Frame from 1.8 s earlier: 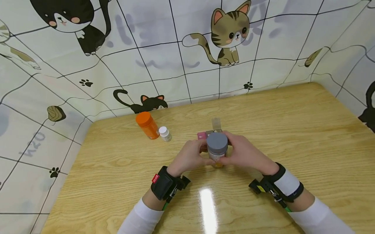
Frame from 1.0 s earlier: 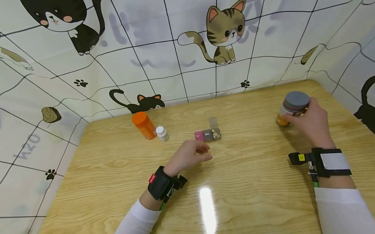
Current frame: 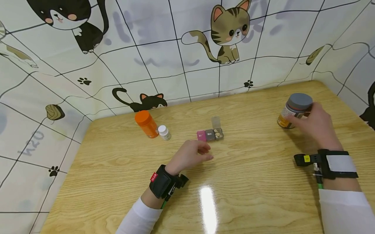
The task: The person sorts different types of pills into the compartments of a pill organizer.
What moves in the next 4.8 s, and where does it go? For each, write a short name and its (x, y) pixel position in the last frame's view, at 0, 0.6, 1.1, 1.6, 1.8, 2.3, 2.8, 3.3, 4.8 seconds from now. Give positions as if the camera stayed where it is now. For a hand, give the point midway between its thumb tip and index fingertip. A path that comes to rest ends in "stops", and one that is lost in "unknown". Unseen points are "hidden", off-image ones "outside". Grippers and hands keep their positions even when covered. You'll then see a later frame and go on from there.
left hand: (214, 154) (207, 134) stops
right hand: (301, 109) (235, 116) (221, 121) (221, 138) (222, 139) (222, 139) (221, 139) (221, 135) (223, 136)

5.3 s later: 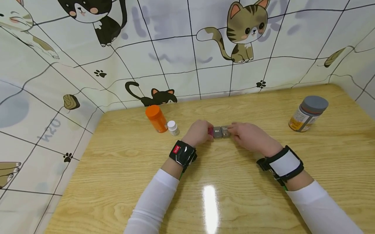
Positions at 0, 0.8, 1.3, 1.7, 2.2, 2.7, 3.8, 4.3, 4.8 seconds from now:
right hand: (232, 134) (233, 135) (234, 132) (225, 133) (219, 135) (217, 127) (234, 117) (242, 126) (242, 129)

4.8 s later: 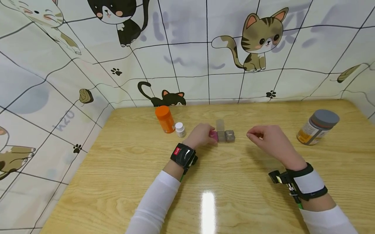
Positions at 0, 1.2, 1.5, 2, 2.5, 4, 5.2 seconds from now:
small white pill bottle: (180, 131) (184, 132) (195, 133) (226, 155) (229, 154) stops
small white bottle cap: (179, 126) (183, 127) (194, 128) (226, 150) (229, 149) stops
left hand: (219, 137) (188, 132) (200, 135) (229, 157) (232, 157) (233, 159) (232, 160)
right hand: (250, 136) (245, 143) (245, 144) (231, 155) (230, 154) (230, 151) (231, 154)

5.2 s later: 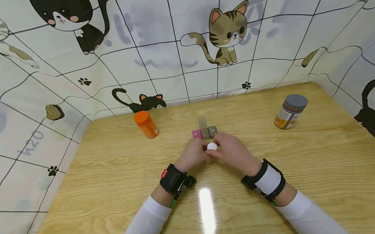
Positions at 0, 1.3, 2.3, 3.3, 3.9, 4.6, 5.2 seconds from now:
small white pill bottle: (212, 151) (212, 151) (212, 150) (220, 143) (212, 131) (204, 131) (211, 133)
small white bottle cap: (212, 147) (219, 140) hidden (284, 155) stops
left hand: (216, 156) (217, 156) (217, 156) (201, 136) stops
right hand: (214, 150) (221, 143) unknown

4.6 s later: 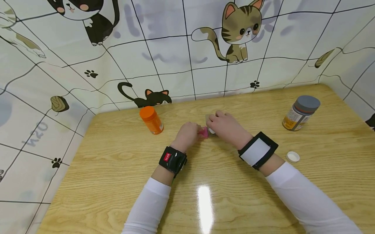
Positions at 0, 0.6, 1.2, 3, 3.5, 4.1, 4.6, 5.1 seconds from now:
small white pill bottle: (212, 129) (218, 132) (226, 134) (222, 152) stops
small white bottle cap: (293, 157) (293, 157) (293, 157) (293, 157) (295, 156) (271, 147) (230, 147) (222, 147)
left hand: (206, 134) (205, 134) (206, 135) (228, 155) stops
right hand: (215, 126) (213, 126) (225, 131) (229, 151) (298, 162) (272, 151) (234, 150) (225, 150)

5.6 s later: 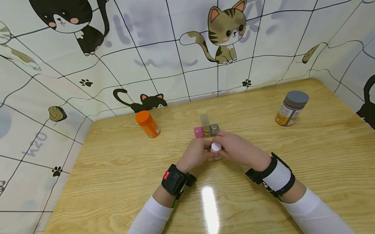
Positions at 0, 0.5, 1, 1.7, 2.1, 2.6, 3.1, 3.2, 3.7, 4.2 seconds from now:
small white pill bottle: (216, 152) (217, 152) (217, 152) (216, 153) (216, 153) (216, 153) (223, 148) (231, 142) (298, 132) (293, 136)
small white bottle cap: (216, 146) (216, 147) (216, 147) (215, 147) (215, 147) (215, 147) (224, 143) (233, 137) (302, 125) hidden
left hand: (221, 153) (221, 154) (221, 155) (221, 155) (221, 155) (220, 155) (216, 151) (215, 150) (213, 152) (203, 138)
right hand: (218, 149) (219, 151) (217, 146) (216, 150) (215, 150) (216, 152) (225, 149) (234, 143) (304, 130) (281, 122)

